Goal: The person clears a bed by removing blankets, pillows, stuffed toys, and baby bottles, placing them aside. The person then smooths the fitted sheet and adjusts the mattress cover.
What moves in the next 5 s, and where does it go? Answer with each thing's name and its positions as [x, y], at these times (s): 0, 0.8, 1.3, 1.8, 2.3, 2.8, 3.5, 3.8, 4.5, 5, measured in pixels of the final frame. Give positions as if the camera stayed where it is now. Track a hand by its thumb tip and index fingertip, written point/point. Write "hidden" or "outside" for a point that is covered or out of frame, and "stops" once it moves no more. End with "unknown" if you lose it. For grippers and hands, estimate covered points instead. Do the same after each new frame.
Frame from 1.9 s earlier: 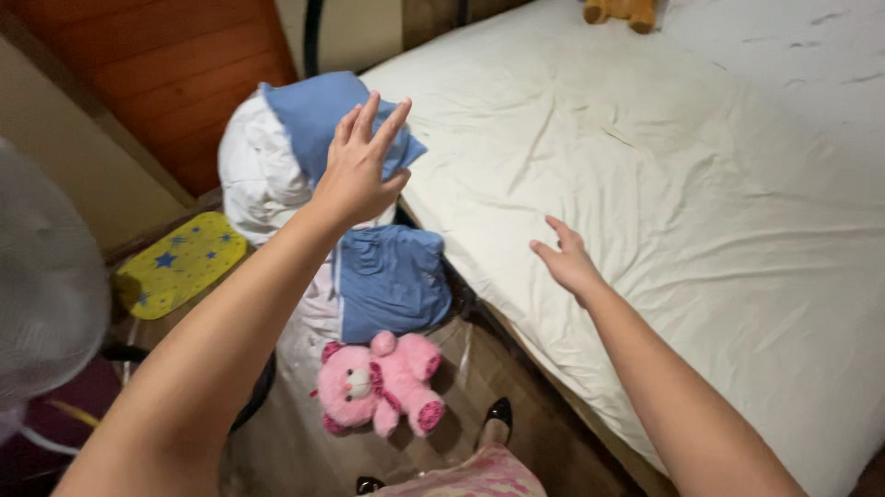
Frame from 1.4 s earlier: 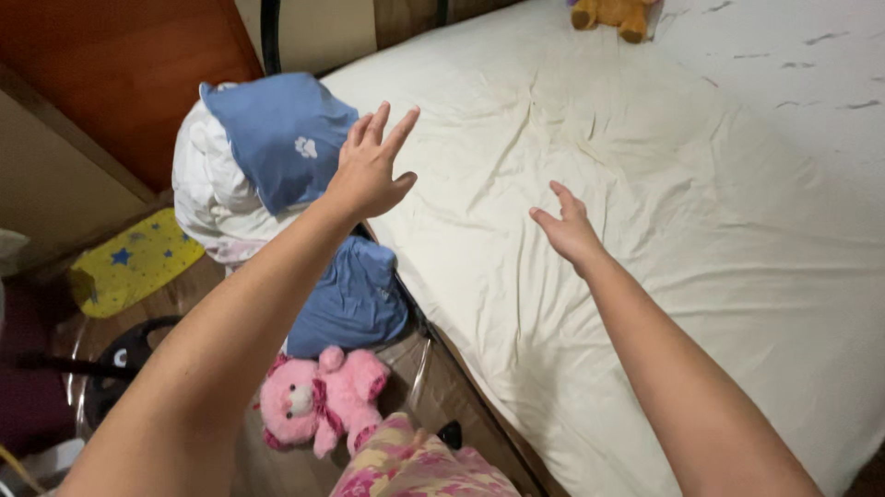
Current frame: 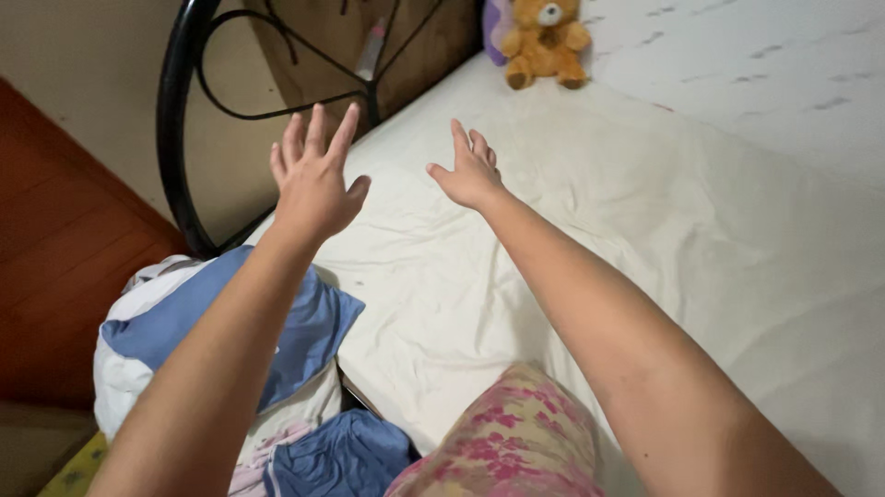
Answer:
orange-brown teddy bear: [545, 37] [545, 37] [545, 37] [545, 37] [545, 37] [545, 37] [547, 53] [548, 57] [537, 80] [518, 85]
purple unicorn plush: [495, 28] [495, 28] [495, 28] [495, 28] [495, 28] [495, 28] [495, 28] [495, 28] outside [459, 20]
left hand: [367, 184]/[354, 111] [485, 91]/[473, 32] [476, 50]/[473, 1] [389, 26]/outside [343, 7]/outside outside outside outside outside [444, 23]/[434, 28]
right hand: [434, 171]/[464, 121] [560, 88]/[581, 63] [550, 49]/[579, 22] [446, 54]/[475, 25] [448, 13]/outside outside outside [543, 2]/outside [544, 30]/[541, 17] [526, 51]/[521, 42]

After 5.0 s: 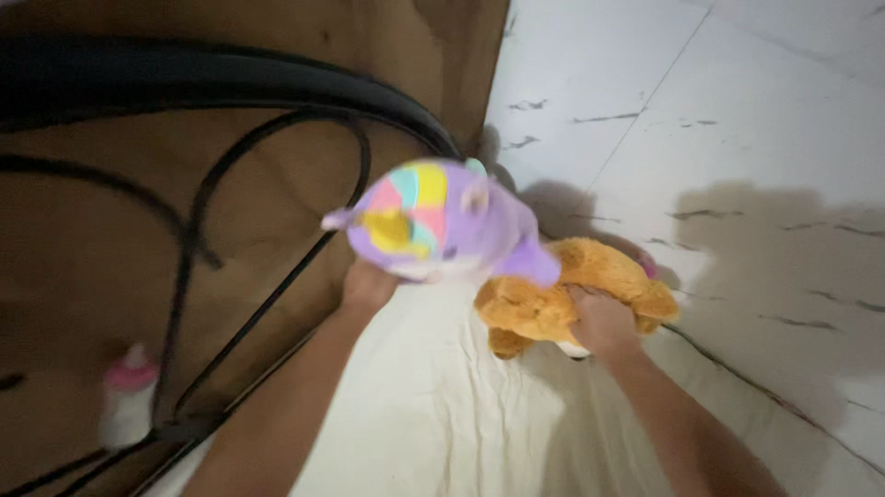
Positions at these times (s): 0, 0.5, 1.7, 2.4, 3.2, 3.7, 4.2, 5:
orange-brown teddy bear: [560, 297] [421, 439] outside outside outside outside stops
purple unicorn plush: [442, 228] outside outside outside outside stops
baby bottle with pink collar: [129, 403] [129, 403] [129, 403] [129, 403] [129, 403] [129, 403] [301, 293] [256, 418]
left hand: [402, 255]/[388, 243] outside outside outside outside outside outside/[139, 484] outside/[196, 459]
right hand: [574, 320]/[570, 287] [399, 431]/[373, 415] outside outside outside [259, 457]/[279, 399] [289, 293]/[310, 260] [200, 469]/[209, 443]

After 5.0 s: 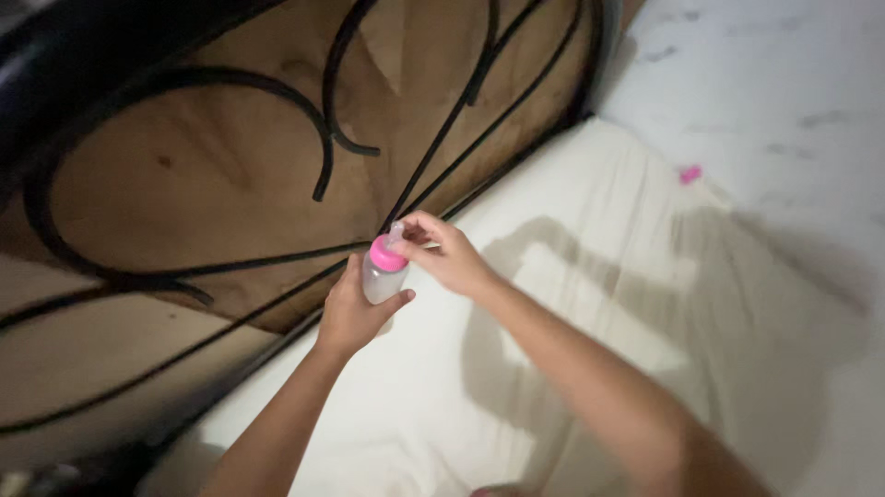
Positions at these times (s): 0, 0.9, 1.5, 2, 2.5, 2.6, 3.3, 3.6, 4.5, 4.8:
baby bottle with pink collar: [384, 271] [646, 203] [652, 211] [597, 271] [498, 385] [482, 417] outside outside outside outside
baby bottle with pink collar: [705, 189] [705, 189] [705, 189] [604, 286] [535, 367] [511, 391] [303, 466] outside outside outside
left hand: [410, 295]/[371, 259] [646, 218]/[630, 192] [647, 228]/[637, 208] [591, 288]/[584, 263] [506, 391]/[476, 371] [493, 420]/[460, 401] outside outside outside outside
right hand: [397, 245]/[398, 232] [678, 241]/[708, 223] [700, 202]/[725, 184] [613, 297]/[615, 276] [534, 392]/[534, 351] [517, 422]/[503, 378] outside/[285, 466] outside outside outside

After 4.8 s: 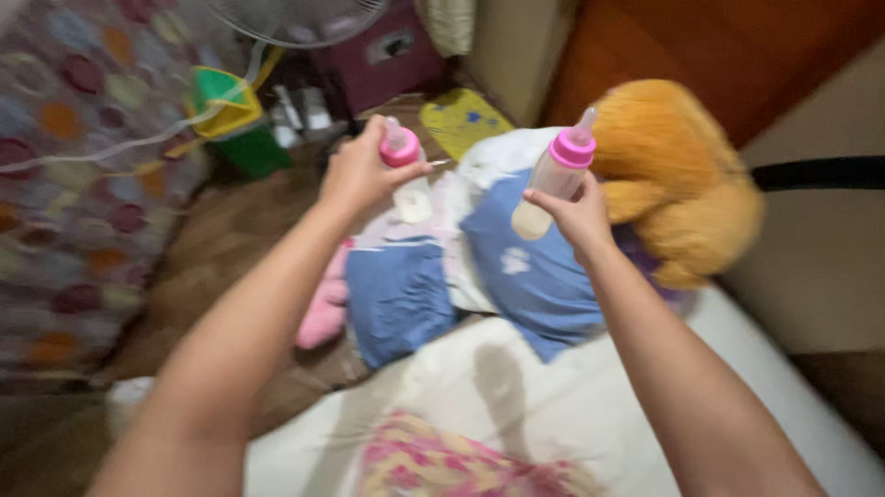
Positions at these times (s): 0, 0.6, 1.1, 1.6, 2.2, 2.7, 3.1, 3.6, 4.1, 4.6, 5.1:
baby bottle with pink collar: [407, 171] [326, 133] [385, 128] [352, 93] [43, 104] [47, 106] outside outside outside outside outside
baby bottle with pink collar: [553, 182] [473, 127] [526, 107] [531, 120] [239, 104] [170, 88] [102, 79] outside outside outside outside
left hand: [429, 171]/[386, 133] [352, 129]/[310, 101] [398, 116]/[353, 104] [370, 78]/[323, 63] [68, 97]/[30, 88] [71, 104]/[32, 91] outside outside outside outside outside
right hand: [527, 195]/[552, 170] [459, 142]/[479, 132] [508, 129]/[534, 107] [517, 139]/[541, 121] [256, 132]/[273, 108] [194, 123]/[207, 95] [127, 111]/[150, 87] [15, 62]/[37, 29] outside outside outside

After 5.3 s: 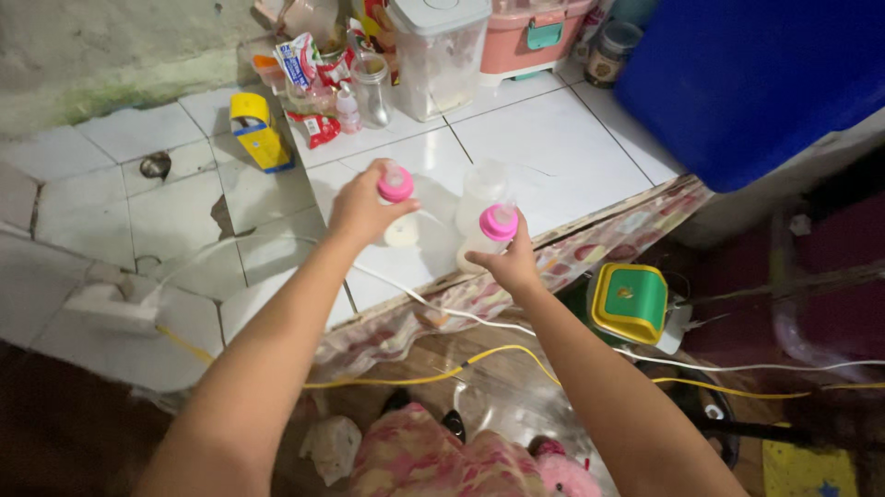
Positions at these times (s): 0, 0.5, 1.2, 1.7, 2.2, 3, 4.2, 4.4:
baby bottle with pink collar: [398, 207] [434, 180] [437, 173] [437, 173] hidden hidden hidden hidden
baby bottle with pink collar: [488, 237] [474, 207] [466, 197] [466, 197] hidden hidden hidden hidden
left hand: [418, 207]/[390, 167] [451, 189]/[441, 150] [476, 149]/[474, 61] [739, 409]/[859, 348] outside unknown
right hand: [468, 257]/[508, 205] [456, 233]/[508, 189] [488, 257]/[555, 213] [695, 430]/[844, 476] outside outside outside outside

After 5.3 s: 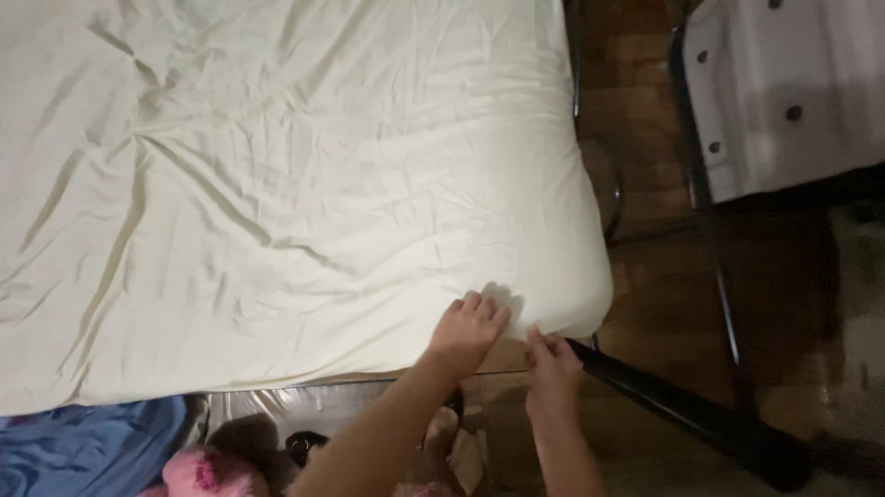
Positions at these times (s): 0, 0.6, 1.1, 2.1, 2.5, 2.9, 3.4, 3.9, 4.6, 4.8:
cream fitted sheet: [304, 200] [280, 167] [162, 70] [125, 113] [108, 119] [84, 98] outside outside [16, 63] [37, 76]
white mattress: hidden hidden hidden hidden hidden hidden hidden [307, 196] [459, 172] [501, 165]
left hand: [490, 332]/[501, 305] [445, 314]/[453, 314] [351, 229]/[344, 218] [255, 79]/outside [230, 75]/outside [228, 67]/outside [304, 172]/[322, 102] [261, 153]/[302, 188] [345, 135]/[315, 35] [388, 170]/[401, 139]
right hand: [533, 327]/[534, 343] [623, 308]/[583, 269] [547, 116]/[483, 126] [377, 141]/[390, 153] [366, 156]/[372, 157] [339, 163]/[361, 163] outside [321, 255]/[270, 108] [528, 34]/outside [510, 77]/[452, 104]

